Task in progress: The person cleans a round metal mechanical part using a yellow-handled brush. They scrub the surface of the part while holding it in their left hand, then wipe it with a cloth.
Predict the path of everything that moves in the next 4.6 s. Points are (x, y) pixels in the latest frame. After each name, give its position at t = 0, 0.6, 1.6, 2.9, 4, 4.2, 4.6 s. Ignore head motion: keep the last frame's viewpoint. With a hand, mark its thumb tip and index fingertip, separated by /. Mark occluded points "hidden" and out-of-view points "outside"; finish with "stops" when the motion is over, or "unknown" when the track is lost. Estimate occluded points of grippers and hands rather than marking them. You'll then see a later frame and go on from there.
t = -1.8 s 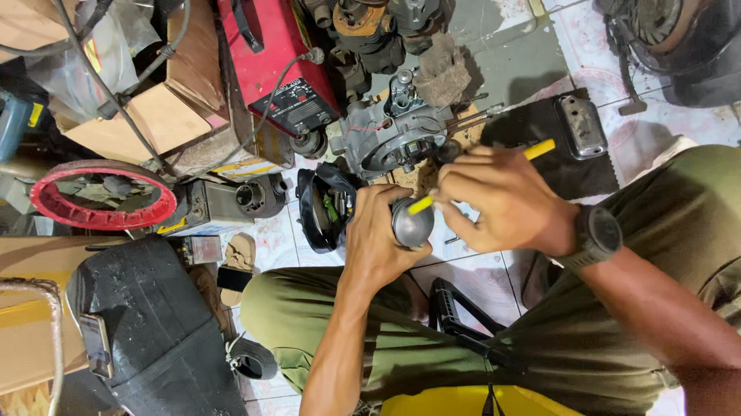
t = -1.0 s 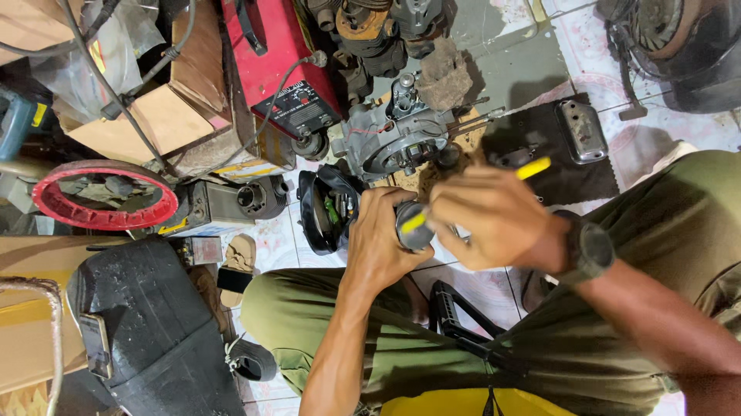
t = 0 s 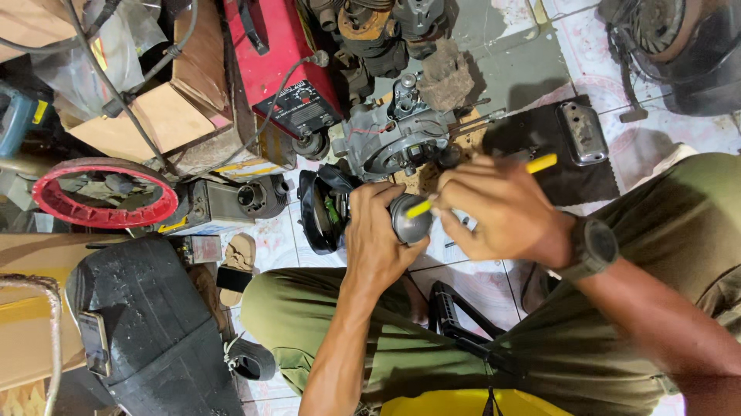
yellow-handled brush: (421, 208) (422, 204) (428, 201) (427, 204) (415, 228) (422, 212) (423, 209)
left hand: (418, 232)/(401, 191) (420, 232)/(400, 191) (425, 239)/(405, 197) (441, 242)/(412, 200) stops
right hand: (433, 208)/(449, 215) (435, 204)/(451, 212) (444, 199)/(459, 207) (442, 200)/(457, 208) (428, 230)/(442, 233) (437, 211)/(451, 217) (440, 209)/(455, 215)

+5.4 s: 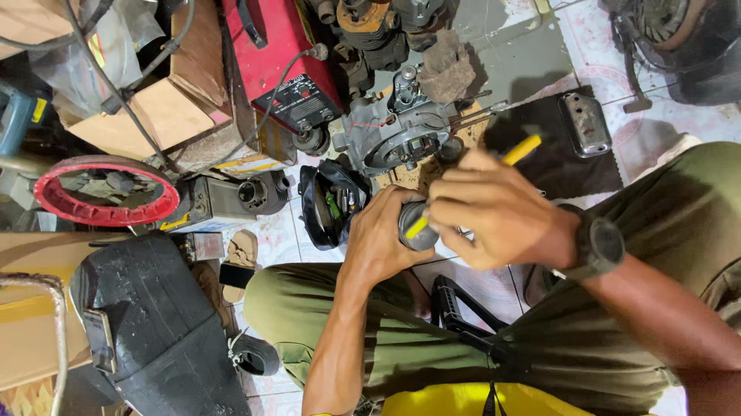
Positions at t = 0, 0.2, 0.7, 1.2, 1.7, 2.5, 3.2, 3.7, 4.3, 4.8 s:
yellow-handled brush: (419, 225) (423, 218) (423, 215) (420, 223) (425, 207) (425, 206) (430, 204) (426, 208) (417, 230) (425, 207)
right hand: (432, 225)/(442, 227) (440, 215)/(448, 217) (442, 215)/(445, 218) (436, 218)/(445, 223) (441, 212)/(447, 216) (444, 207)/(458, 210) (444, 204)/(460, 209) (444, 205)/(459, 213) (437, 226)/(443, 232) (439, 206)/(452, 211)

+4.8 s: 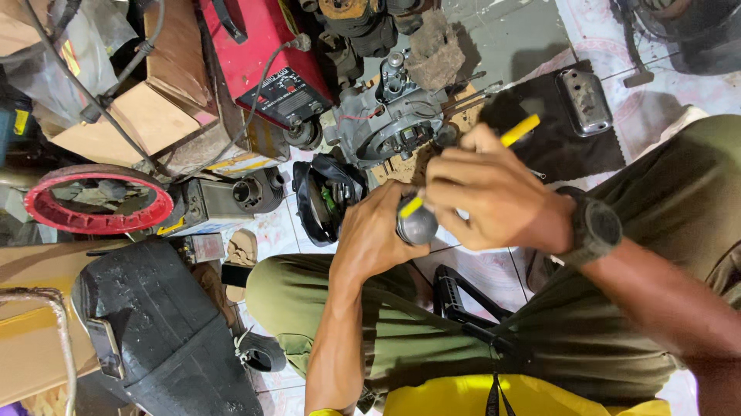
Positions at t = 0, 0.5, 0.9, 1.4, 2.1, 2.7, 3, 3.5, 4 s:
round silver metal piston: (417, 221) (403, 210) (386, 201) (383, 194) (392, 192) (388, 193) (377, 191) (364, 193) (370, 195)
yellow-handled brush: (413, 206) (439, 160) (433, 172) (396, 222) (391, 220) (388, 227) (390, 224) (394, 218) (380, 233)
left hand: (434, 248)/(414, 196) (422, 228)/(405, 179) (423, 210)/(385, 171) (406, 198)/(372, 162) (408, 200)/(381, 165) (419, 209)/(376, 168) (408, 192)/(359, 164) (393, 185)/(346, 165) (412, 212)/(352, 168)
right hand: (428, 203)/(442, 208) (453, 158)/(466, 158) (442, 174)/(457, 170) (418, 218)/(428, 231) (415, 217)/(433, 233) (408, 226)/(427, 238) (410, 219)/(429, 238) (417, 213)/(428, 229) (402, 224)/(415, 242)

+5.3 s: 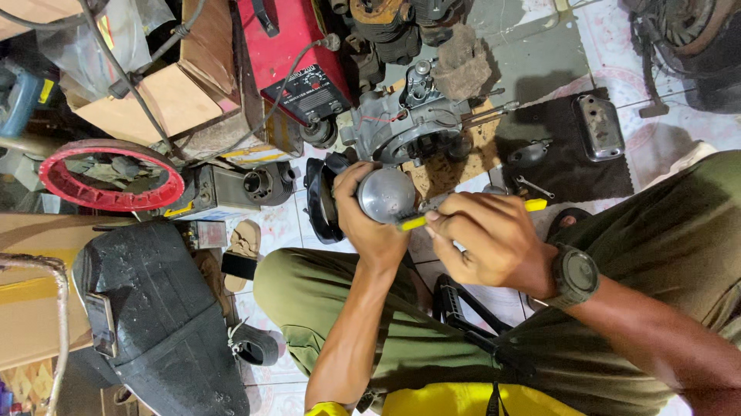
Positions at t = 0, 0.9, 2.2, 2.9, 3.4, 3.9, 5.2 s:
yellow-handled brush: (416, 222) (418, 217) (409, 225) (413, 225) (406, 229) (415, 224) (429, 198)
left hand: (411, 178)/(366, 169) (417, 184)/(366, 167) (434, 202)/(373, 168) (406, 172)/(361, 170) (419, 174)/(369, 168) (405, 174)/(358, 172) (425, 187)/(367, 172)
right hand: (432, 219)/(439, 234) (436, 212)/(445, 230) (430, 217)/(440, 236) (432, 217)/(443, 235) (426, 220)/(436, 236) (435, 217)/(444, 236) (449, 198)/(460, 214)

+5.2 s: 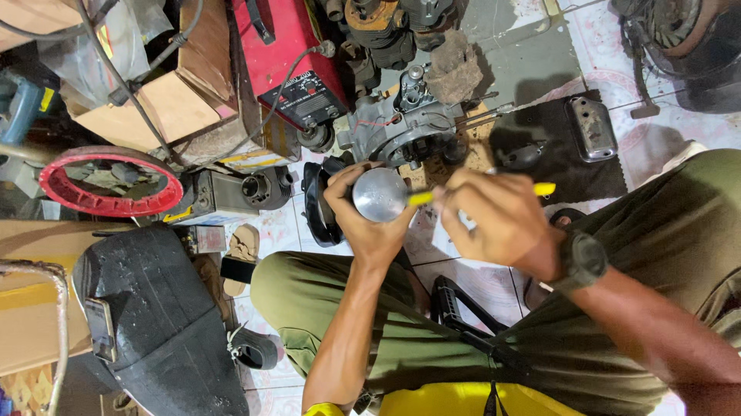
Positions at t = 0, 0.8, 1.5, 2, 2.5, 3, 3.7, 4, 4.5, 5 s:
round silver metal piston: (380, 194) (387, 201) (384, 202) (387, 205) (388, 207) (396, 207) (396, 204) (398, 205) (403, 206) (396, 212)
yellow-handled brush: (423, 199) (413, 225) (426, 204) (426, 211) (416, 232) (423, 213) (416, 222) (417, 221) (411, 232) (448, 174)
left hand: (419, 188)/(362, 174) (428, 207)/(369, 178) (423, 198)/(369, 176) (423, 205)/(374, 179) (429, 217)/(376, 177) (430, 213)/(389, 178) stops
right hand: (442, 199)/(452, 215) (431, 220)/(440, 236) (445, 200)/(453, 218) (445, 208)/(452, 223) (438, 222)/(448, 243) (443, 213)/(455, 227) (441, 220)/(444, 231) (441, 219)/(444, 230) (434, 224)/(447, 243) (468, 178)/(472, 188)

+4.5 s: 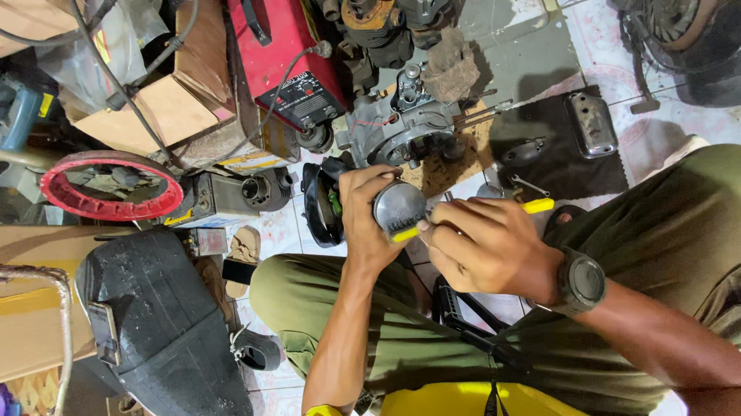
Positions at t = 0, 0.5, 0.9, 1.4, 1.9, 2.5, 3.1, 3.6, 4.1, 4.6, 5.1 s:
round silver metal piston: (399, 208) (392, 213) (398, 205) (401, 207) (410, 209) (414, 208) (416, 208) (414, 207) (416, 207) (420, 206) (422, 204)
yellow-handled brush: (408, 233) (444, 176) (445, 183) (428, 198) (428, 195) (428, 191) (429, 188) (424, 198) (415, 214) (449, 171) (445, 181)
left hand: (431, 214)/(391, 180) (427, 214)/(389, 180) (428, 210)/(401, 164) (423, 211)/(398, 175) (430, 210)/(405, 180) (432, 210)/(410, 178) (433, 209)/(412, 177) (430, 209)/(412, 178) (435, 207)/(414, 178) (439, 210)/(415, 173) (436, 203)/(416, 170)
right hand: (430, 226)/(444, 245) (463, 179)/(467, 189) (463, 178)/(459, 182) (448, 198)/(456, 208) (446, 200)/(466, 213) (445, 199)/(464, 213) (447, 193)/(466, 210) (445, 199)/(458, 217) (438, 216)/(451, 232) (469, 168)/(464, 169) (460, 179)/(465, 181)

